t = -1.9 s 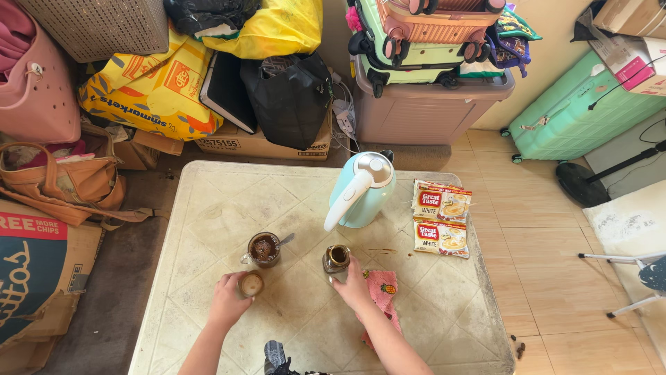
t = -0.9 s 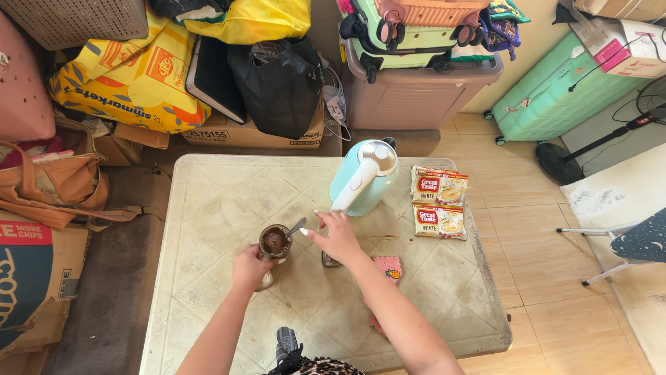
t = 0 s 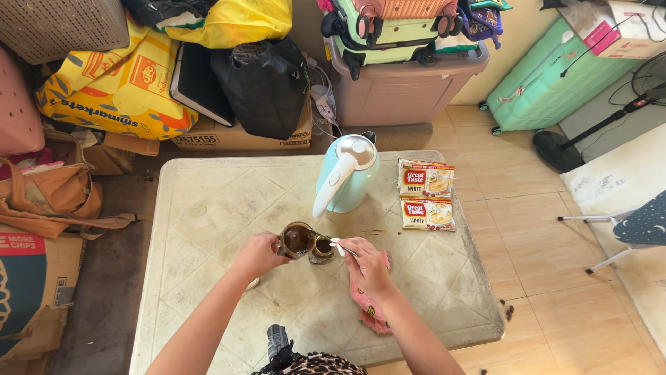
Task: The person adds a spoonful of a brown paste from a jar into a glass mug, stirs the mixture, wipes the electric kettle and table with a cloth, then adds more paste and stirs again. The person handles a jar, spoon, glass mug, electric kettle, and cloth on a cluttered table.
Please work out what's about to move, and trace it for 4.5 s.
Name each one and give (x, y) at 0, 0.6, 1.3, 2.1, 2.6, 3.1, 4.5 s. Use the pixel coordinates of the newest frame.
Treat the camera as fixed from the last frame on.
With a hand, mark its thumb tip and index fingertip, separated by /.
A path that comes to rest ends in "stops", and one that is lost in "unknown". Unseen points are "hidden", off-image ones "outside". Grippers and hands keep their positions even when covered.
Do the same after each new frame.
glass mug of coffee: (297, 241) (310, 243) (312, 242) (313, 242) (315, 242) (309, 244) (268, 229)
metal spoon: (333, 243) (366, 237) (376, 246) (375, 246) (375, 246) (371, 243) (288, 215)
left hand: (289, 263)/(273, 253) (298, 264)/(285, 252) (298, 262)/(291, 248) (299, 260)/(292, 245) (300, 259)/(295, 244) (299, 264)/(288, 249) (271, 248)/(250, 253)
right hand: (344, 252)/(340, 242) (391, 251)/(387, 241) (402, 258)/(396, 249) (402, 259)/(397, 249) (402, 259)/(397, 249) (401, 253)/(394, 246) (321, 259)/(347, 215)

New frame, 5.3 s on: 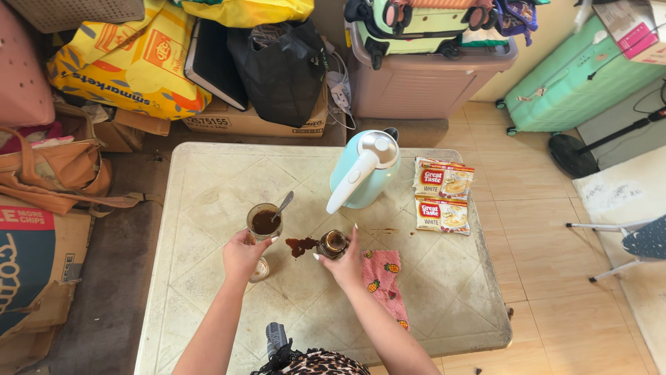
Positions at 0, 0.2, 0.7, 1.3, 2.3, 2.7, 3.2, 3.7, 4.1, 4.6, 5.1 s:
glass mug of coffee: (264, 223) (254, 224) (243, 226) (237, 214) stops
small dark coffee jar: (333, 245) (334, 244) (296, 202) (278, 185) stops
metal spoon: (283, 205) (272, 206) (259, 207) (253, 197) stops
pink pineapple-print cloth: (384, 285) (384, 285) (384, 285) (384, 285) (392, 270) (375, 242) (416, 253) (369, 246) (303, 250) (348, 274) (289, 262)
left hand: (271, 240)/(256, 246) (262, 241)/(247, 246) (248, 243)/(233, 247) (243, 232)/(229, 237) (246, 267)/(206, 247) (298, 265)/(290, 251) (327, 229)/(311, 211) (266, 280)/(254, 261) (242, 294)/(229, 266) (234, 291)/(227, 264) (239, 282)/(232, 253)
right hand: (320, 256)/(356, 227) (323, 254)/(351, 228) (289, 216)/(307, 184) (275, 200)/(293, 163) (379, 258)/(387, 242) (360, 232)/(363, 216) (405, 242)/(410, 228) (353, 237)/(357, 224) (286, 246)/(290, 228) (333, 267)/(336, 253) (270, 258)/(271, 240)

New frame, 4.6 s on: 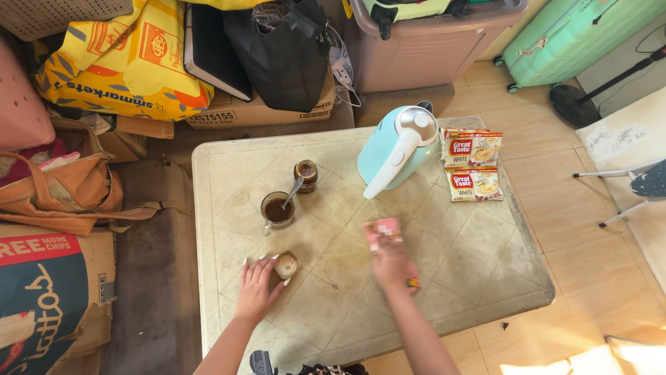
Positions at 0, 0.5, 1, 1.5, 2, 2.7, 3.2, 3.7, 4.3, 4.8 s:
pink pineapple-print cloth: (391, 253) (332, 249) (411, 253) (325, 254) (447, 262) (382, 279) (497, 237) (408, 235) (321, 266) (433, 287)
left hand: (284, 284)/(273, 258) (288, 275)/(276, 247) (274, 279)/(263, 254) (273, 279)/(257, 255) (275, 279)/(256, 258) (305, 261)/(277, 247) (312, 260)/(284, 246) (303, 263)/(279, 248) (264, 290)/(243, 271) (291, 283)/(270, 262)
right hand: (376, 248)/(377, 234) (313, 247)/(312, 229) (417, 230)/(408, 231) (306, 262)/(304, 240) (429, 263)/(430, 244) (371, 298)/(356, 284) (474, 231)/(482, 216) (394, 250)/(385, 234) (307, 280)/(300, 263) (417, 297)/(418, 276)

